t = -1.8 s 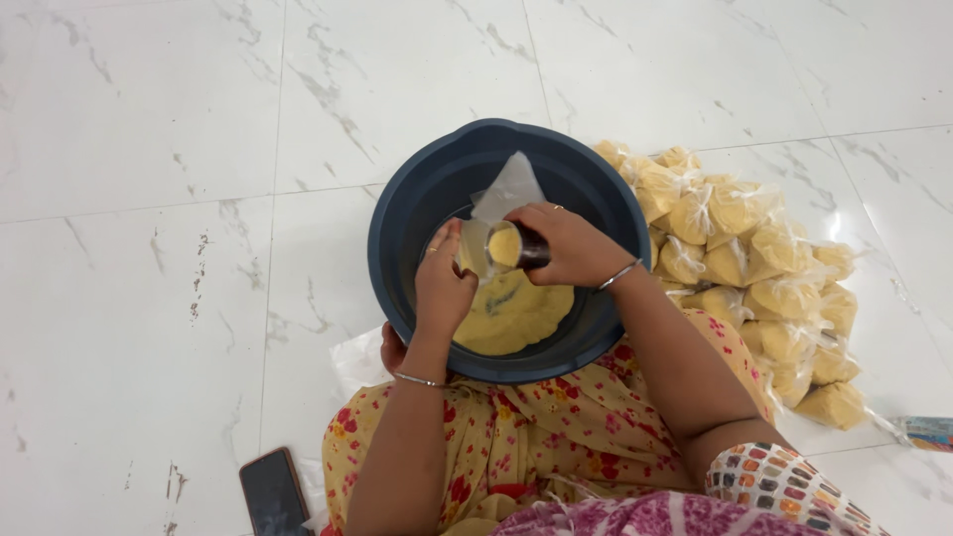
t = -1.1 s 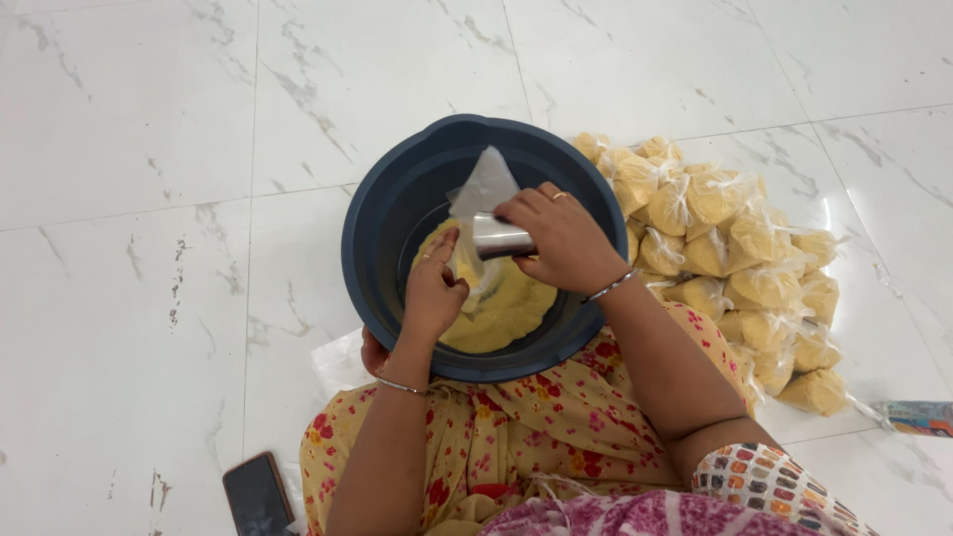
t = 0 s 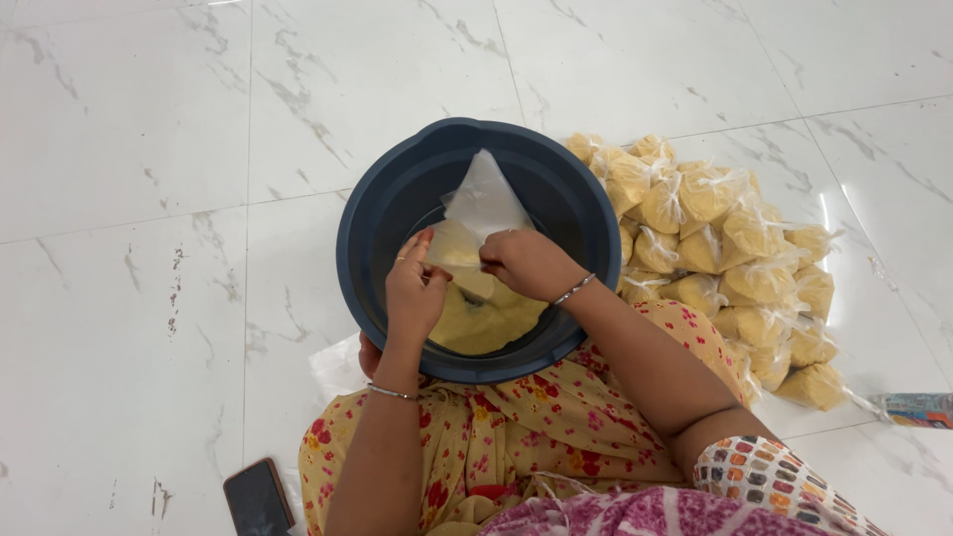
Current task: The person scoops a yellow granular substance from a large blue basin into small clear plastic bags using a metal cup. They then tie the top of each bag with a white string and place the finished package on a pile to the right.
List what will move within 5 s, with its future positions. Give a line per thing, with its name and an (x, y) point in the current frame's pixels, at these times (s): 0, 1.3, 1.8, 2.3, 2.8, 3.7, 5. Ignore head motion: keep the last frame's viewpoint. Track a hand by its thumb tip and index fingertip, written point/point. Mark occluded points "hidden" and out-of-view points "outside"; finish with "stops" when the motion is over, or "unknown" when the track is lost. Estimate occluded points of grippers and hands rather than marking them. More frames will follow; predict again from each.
small clear plastic bag: (460, 262) (459, 250) (489, 304) (474, 274) (461, 276) (477, 270) (472, 277)
left hand: (438, 269)/(432, 226) (405, 241)/(421, 253) (506, 285)/(484, 283) (474, 280)/(468, 280) (466, 273)/(452, 280) (471, 267)/(465, 271) (470, 263)/(455, 271)
right hand: (485, 272)/(491, 268) (483, 279)/(490, 270) (497, 253)/(492, 247) (483, 262)/(474, 252) (469, 266)/(464, 257) (477, 249)/(474, 240) (476, 264)/(468, 237)

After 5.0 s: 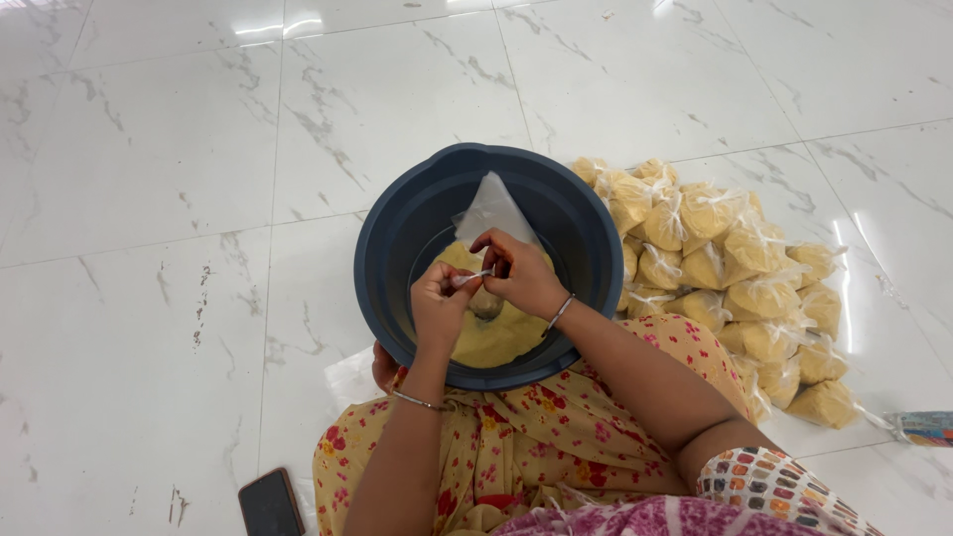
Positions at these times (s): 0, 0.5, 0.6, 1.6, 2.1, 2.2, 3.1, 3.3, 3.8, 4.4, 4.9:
small clear plastic bag: (479, 292) (471, 284) (470, 285) (490, 286) (479, 300) (468, 268) (707, 274) (696, 272) (686, 281) stops
left hand: (478, 278)/(464, 286) (467, 273)/(457, 280) (467, 274)/(457, 280) (480, 274)/(475, 277) (472, 267)/(461, 249) (479, 270)/(455, 237) (483, 283)/(489, 290) (450, 261)/(459, 265) (409, 256)/(420, 261) (432, 260)/(435, 267) (464, 277)/(433, 245)
right hand: (483, 279)/(476, 253) (479, 281)/(474, 265) (478, 280)/(474, 267) (506, 252)/(508, 246) (478, 270)/(474, 266) (479, 263)/(477, 259) (708, 241)/(708, 243) (692, 235)/(694, 239) (692, 247)/(701, 240) (505, 205)/(494, 195) (497, 237)/(496, 225)

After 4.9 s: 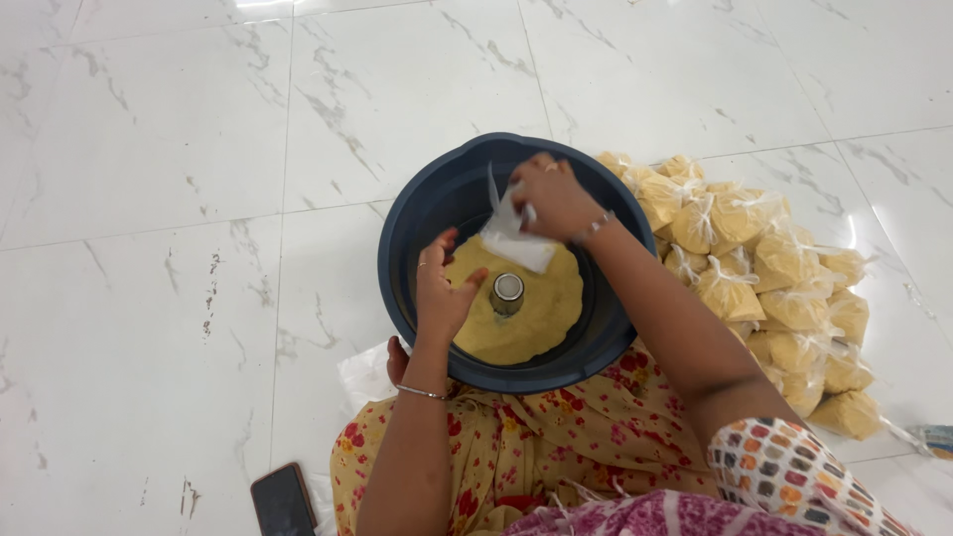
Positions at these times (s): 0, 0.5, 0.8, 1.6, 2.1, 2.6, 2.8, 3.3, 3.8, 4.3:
small clear plastic bag: (509, 217) (518, 271) (507, 270) (512, 252) (502, 261) (516, 276) (516, 287) (517, 290) (505, 273) (497, 247)
left hand: (487, 271)/(456, 237) (487, 278)/(487, 268) (461, 260)/(462, 254) (449, 249)/(453, 247) (465, 254)/(460, 247) (510, 290)/(502, 254) (518, 298)/(515, 243) (495, 270)/(478, 252) (510, 268)/(512, 272) (466, 256)/(457, 263)
right hand: (521, 230)/(520, 218) (542, 269)/(536, 243) (555, 244)/(553, 238) (559, 217)/(586, 221) (647, 373)/(647, 384) (532, 318)/(522, 277) (526, 296)/(528, 286) (527, 289)/(560, 277) (513, 290)/(530, 279) (532, 243)/(541, 239)

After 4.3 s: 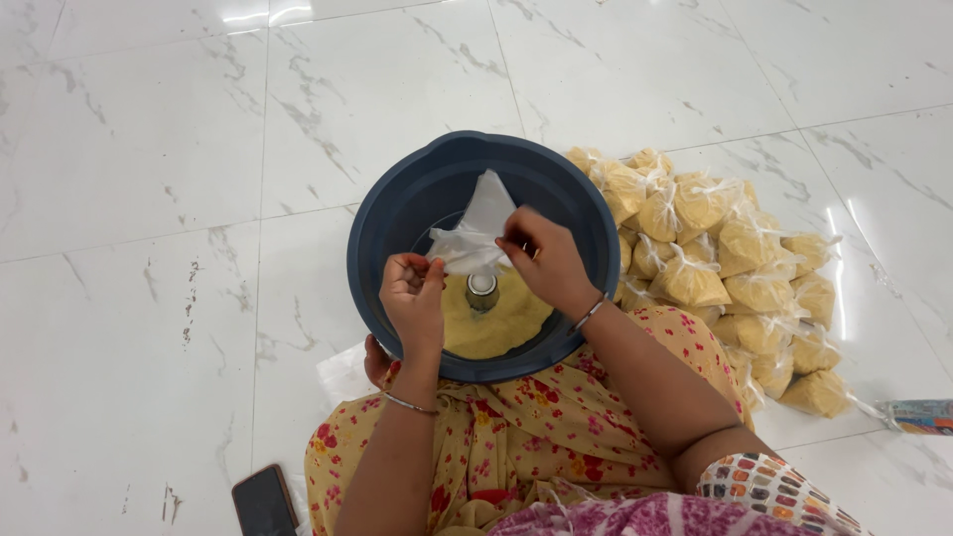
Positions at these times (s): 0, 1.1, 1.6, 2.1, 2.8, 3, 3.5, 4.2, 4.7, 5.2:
metal cup: (481, 289) (481, 289) (481, 289) (481, 289) (481, 296) (481, 298) (481, 301) (476, 310) (468, 300) (466, 271)
small clear plastic bag: (468, 249) (454, 243) (455, 246) (426, 247) (426, 244) (415, 244) (423, 246) (441, 250) (445, 258) (482, 282)
left hand: (438, 258)/(430, 266) (441, 286)/(442, 258) (438, 286)/(439, 250) (410, 269)/(411, 234) (408, 263)/(403, 226) (396, 262)/(387, 226) (402, 263)/(398, 229) (414, 260)/(418, 233) (429, 266)/(430, 233) (470, 284)/(475, 244)
right hand: (501, 243)/(510, 239) (494, 272)/(475, 223) (498, 280)/(472, 234) (471, 265)/(465, 238) (467, 287)/(453, 266) (454, 261)/(444, 235) (518, 328)/(506, 324) (509, 347)/(483, 329) (517, 323)/(490, 285) (518, 292)/(501, 243)

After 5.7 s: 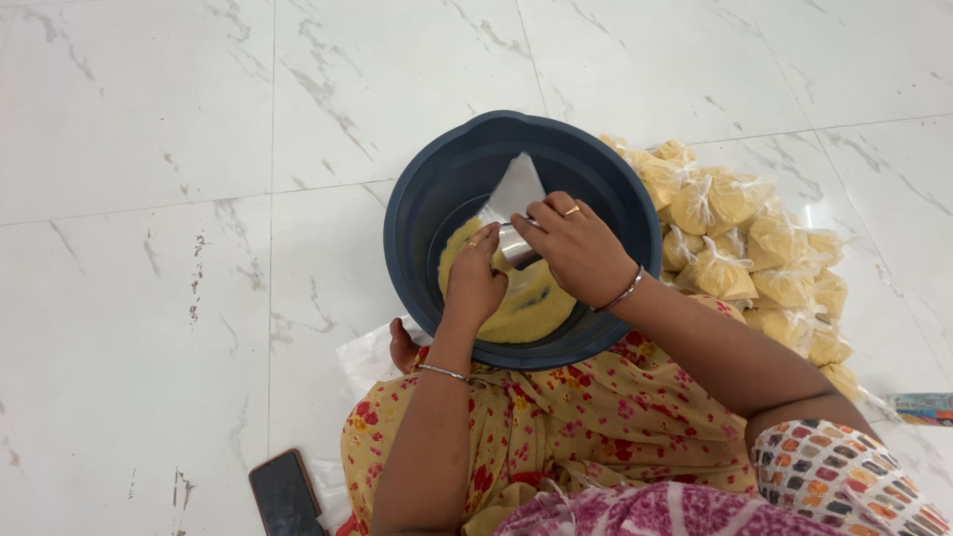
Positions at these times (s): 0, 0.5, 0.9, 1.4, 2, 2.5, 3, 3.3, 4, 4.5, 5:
metal cup: (520, 244) (547, 232) (524, 270) (501, 307) (476, 260) (575, 231) (628, 247) (604, 244) (637, 270) stops
small clear plastic bag: (503, 268) (500, 255) (471, 242) (444, 234) (443, 236) (486, 255) (497, 285) (491, 266) (485, 265) (502, 277) (504, 272)
left hand: (493, 274)/(498, 226) (484, 271)/(482, 225) (457, 261)/(442, 213) (431, 252)/(412, 202) (430, 252)/(415, 200) (474, 272)/(472, 224) (487, 285)/(484, 237) (475, 283)/(474, 233) (468, 281)/(467, 231) (482, 295)/(505, 242) (504, 292)/(490, 276)
right hand: (552, 241)/(515, 214) (569, 227)/(551, 211) (557, 252)/(556, 241) (526, 327)/(516, 308) (502, 279)/(477, 247) (551, 250)/(526, 204) (533, 243)/(495, 232) (558, 264)/(538, 218) (561, 264)/(542, 244) (536, 264)/(504, 251) (529, 265)/(521, 267)

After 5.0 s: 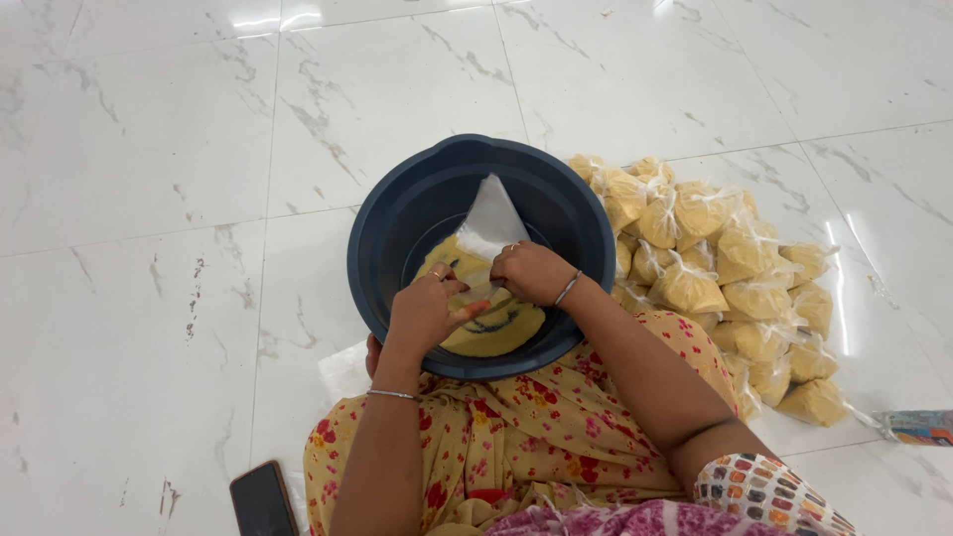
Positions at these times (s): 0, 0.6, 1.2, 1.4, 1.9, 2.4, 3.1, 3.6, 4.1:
small clear plastic bag: (478, 287) (489, 289) (479, 272) (481, 262) (471, 255) (454, 306) (485, 297) (485, 298) (483, 315)
left hand: (476, 306)/(464, 292) (462, 299)/(463, 296) (441, 259)/(449, 288) (440, 255)/(458, 276) (419, 251)/(432, 258) (433, 252)/(445, 259) (490, 290)/(482, 283) (488, 296)/(470, 283) (493, 298)/(482, 280)
right hand: (502, 281)/(496, 283) (527, 268)/(525, 267) (513, 249)/(511, 244) (515, 238)/(518, 233) (504, 248)/(501, 232) (459, 316)/(454, 312) (490, 277)/(491, 271) (483, 272)/(488, 264) (488, 254)/(479, 254)

